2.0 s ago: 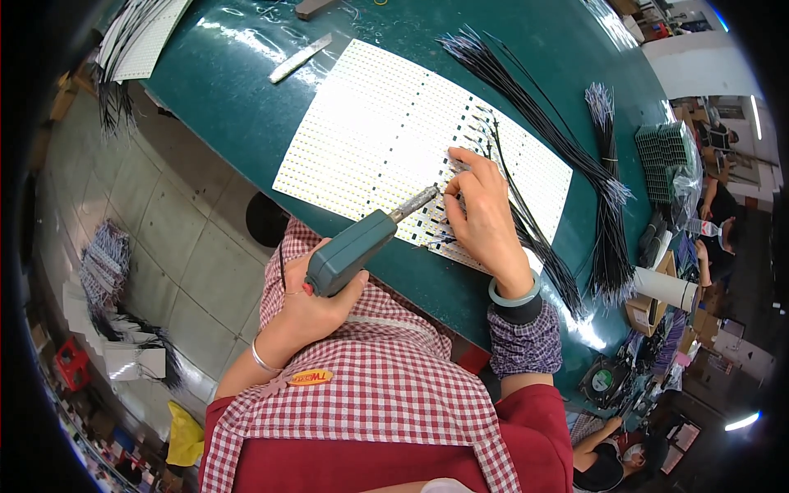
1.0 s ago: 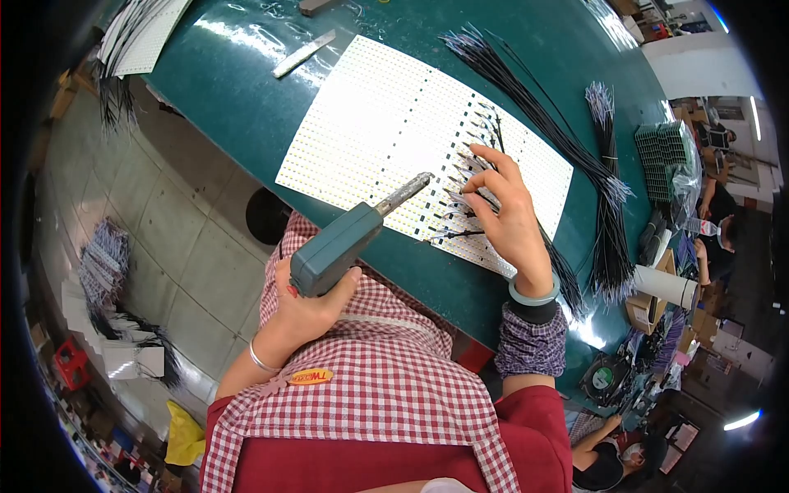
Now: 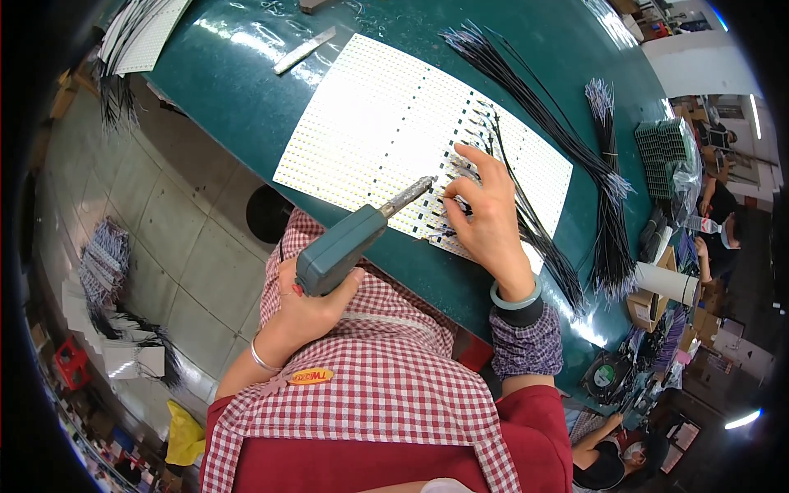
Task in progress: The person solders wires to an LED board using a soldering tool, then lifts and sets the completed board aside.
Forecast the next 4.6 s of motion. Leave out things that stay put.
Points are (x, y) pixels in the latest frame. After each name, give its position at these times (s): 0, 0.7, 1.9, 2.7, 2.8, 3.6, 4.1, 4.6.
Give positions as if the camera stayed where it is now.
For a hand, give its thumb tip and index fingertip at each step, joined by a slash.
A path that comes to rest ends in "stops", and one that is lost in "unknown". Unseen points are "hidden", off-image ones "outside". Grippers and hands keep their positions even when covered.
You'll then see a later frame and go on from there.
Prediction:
teal soldering gun: (343, 248) (342, 264) (328, 263) (331, 272) (327, 277) (314, 298) (322, 307) (316, 308)
white LED board with black wires: (424, 149) (424, 149) (424, 149) (418, 159) (417, 160) (410, 165) stops
left hand: (363, 276)/(357, 262) (357, 285)/(352, 274) (351, 289)/(346, 278) (351, 294)/(347, 284) (348, 296)/(342, 284) (337, 314)/(333, 308) (336, 322)/(332, 308) (333, 324)/(328, 309)
right hand: (453, 200)/(456, 195) (450, 207)/(454, 203) (454, 213)/(457, 204) (440, 224)/(443, 220) (437, 225)/(440, 221) (425, 243)/(430, 239) stops

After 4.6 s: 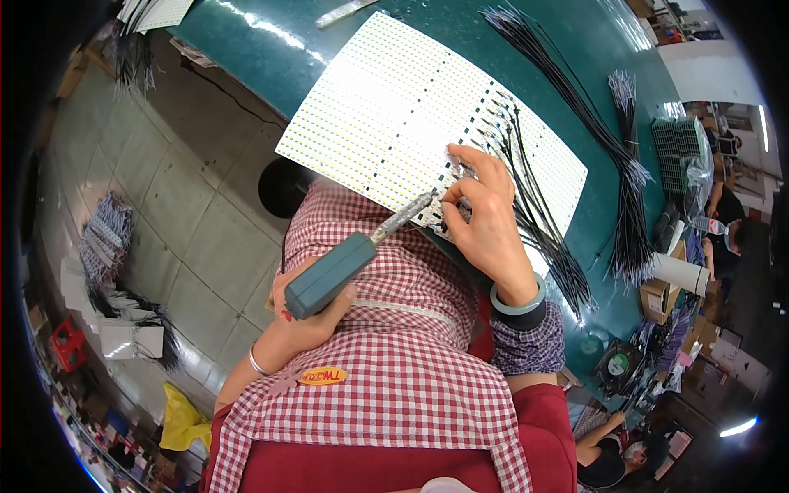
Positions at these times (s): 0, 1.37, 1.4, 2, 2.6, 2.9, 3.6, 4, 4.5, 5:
teal soldering gun: (333, 274) (360, 185) (359, 186) (315, 272) (323, 276) (299, 276) (294, 276) (311, 286) (321, 289) (248, 248)
left hand: (350, 292)/(347, 275) (383, 216)/(381, 190) (383, 215)/(381, 190) (332, 290)/(330, 272) (336, 288)/(334, 271) (323, 293)/(319, 277) (320, 291)/(314, 276) (326, 300)/(326, 282) (332, 301)/(328, 287) (293, 276)/(281, 244)
right hand: (453, 205)/(457, 203) (442, 222)/(448, 213) (440, 224)/(447, 215) (440, 218)/(446, 213) (442, 217)/(446, 213) (442, 217)/(447, 213) (438, 231)/(442, 224) stops

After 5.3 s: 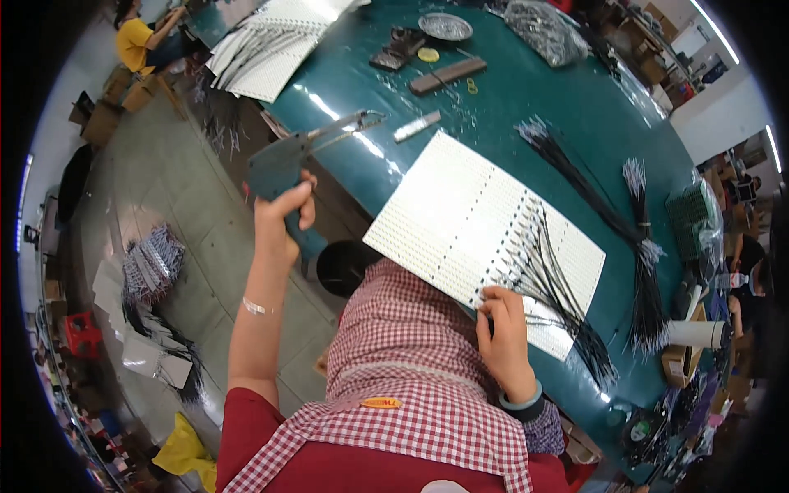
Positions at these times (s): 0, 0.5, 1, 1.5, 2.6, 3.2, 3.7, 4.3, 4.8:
teal soldering gun: (279, 166) (322, 83) stops
white LED board with black wires: (483, 237) (484, 237) (476, 248) (473, 253) (535, 236) outside (202, 48) (284, 29) (300, 3)
left hand: (304, 188)/(305, 176) (336, 85)/(337, 86) (325, 96)/(320, 122) (298, 74)/(287, 46) (303, 41)/(293, 17) (351, 135)/(345, 97) (157, 146)/(158, 136) (265, 66)/(241, 62) (275, 7)/outside
right hand: (484, 312)/(488, 307) (566, 243)/(576, 215) (550, 248)/(558, 221) (548, 253)/(557, 224) (610, 268)/(620, 253) (561, 46)/(557, 30) (445, 185)/(441, 206) (565, 271)/(559, 284) (624, 260)/(636, 244)

